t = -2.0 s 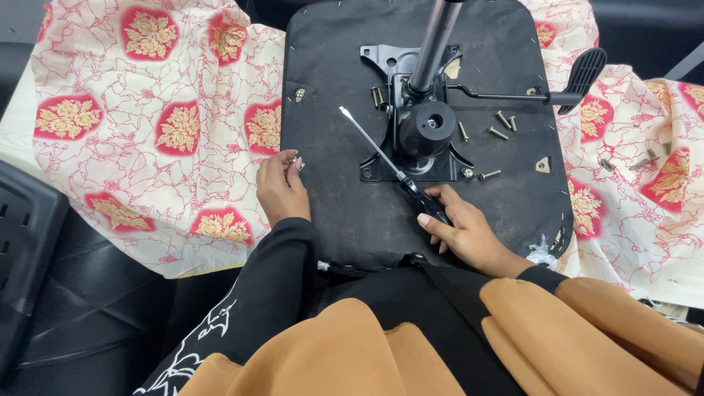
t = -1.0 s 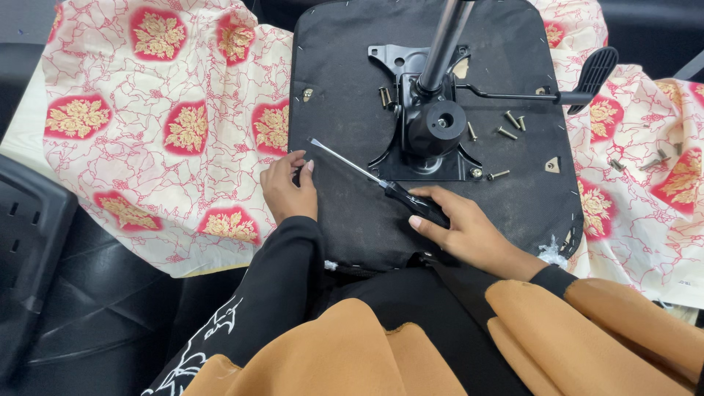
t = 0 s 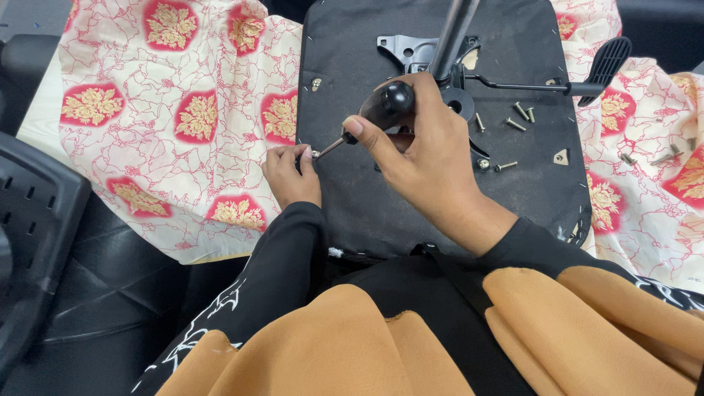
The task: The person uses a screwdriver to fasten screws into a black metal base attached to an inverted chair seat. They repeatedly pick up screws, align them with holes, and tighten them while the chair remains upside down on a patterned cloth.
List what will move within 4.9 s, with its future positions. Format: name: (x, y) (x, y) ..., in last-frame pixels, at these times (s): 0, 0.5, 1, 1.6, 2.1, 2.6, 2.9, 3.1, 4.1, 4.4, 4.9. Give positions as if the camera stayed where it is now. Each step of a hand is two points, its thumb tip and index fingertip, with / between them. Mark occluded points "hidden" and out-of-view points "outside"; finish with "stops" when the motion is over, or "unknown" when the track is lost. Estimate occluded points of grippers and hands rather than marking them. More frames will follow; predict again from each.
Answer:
black-handled screwdriver: (368, 119) (370, 125) (371, 121) (355, 106) (347, 97) (341, 90) (340, 87) (340, 85) (324, 74) (320, 68) (306, 65)
right hand: (350, 123)/(385, 98) (351, 128)/(395, 111) (359, 125)/(385, 94) (337, 115)/(363, 80) (331, 107)/(353, 71) (327, 98)/(346, 64) (322, 96)/(345, 61) (321, 92)/(346, 57) (310, 62)/(327, 2) (299, 59)/outside (288, 71)/(309, 20)

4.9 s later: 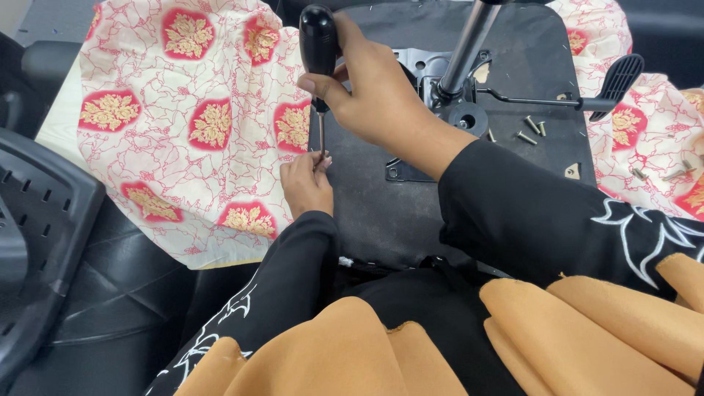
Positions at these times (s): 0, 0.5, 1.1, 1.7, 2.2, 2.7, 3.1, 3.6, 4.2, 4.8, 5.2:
black-handled screwdriver: (319, 77) (326, 69) (357, 84) (364, 92) (362, 95) (327, 123) (332, 130) (332, 99) (322, 98) (324, 104) (311, 109)
left hand: (326, 161)/(322, 158) (323, 162)/(321, 158) (314, 177)/(313, 152) (306, 180)/(309, 149) (308, 179)/(311, 149) (323, 165)/(318, 155) (325, 172)/(323, 160) (325, 165)/(321, 158) (330, 167)/(322, 159) (327, 161)/(323, 159) (327, 166)/(321, 165)
right hand: (301, 82)/(323, 34) (305, 74)/(342, 18) (338, 96)/(351, 75) (341, 101)/(362, 83) (337, 107)/(361, 88) (320, 152)/(322, 122) (322, 158)/(325, 152) (319, 146)/(318, 129) (311, 142)/(325, 124) (319, 140)/(313, 130) (313, 140)/(326, 138)

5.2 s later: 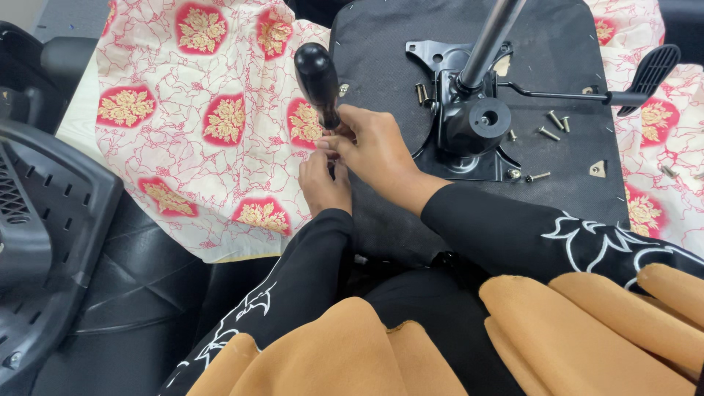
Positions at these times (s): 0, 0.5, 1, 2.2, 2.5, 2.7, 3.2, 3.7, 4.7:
black-handled screwdriver: (326, 103) (343, 86) (333, 107) (339, 95) (341, 110) (403, 98) (435, 116) (446, 118) (416, 179)
left hand: (342, 160)/(335, 159) (340, 163)/(338, 150) (343, 161)/(333, 149) (341, 159)/(338, 151) (344, 163)/(331, 148) (344, 159)/(333, 146) (339, 159)/(320, 138) (338, 158)/(326, 141) (329, 157)/(319, 139)
right hand: (328, 135)/(340, 133) (333, 138)/(329, 122) (327, 143)/(332, 130) (334, 143)/(331, 135) (331, 146)/(333, 139) (352, 126)/(359, 125) (372, 137)/(384, 143) (383, 145)/(392, 153) (450, 198)/(456, 195)

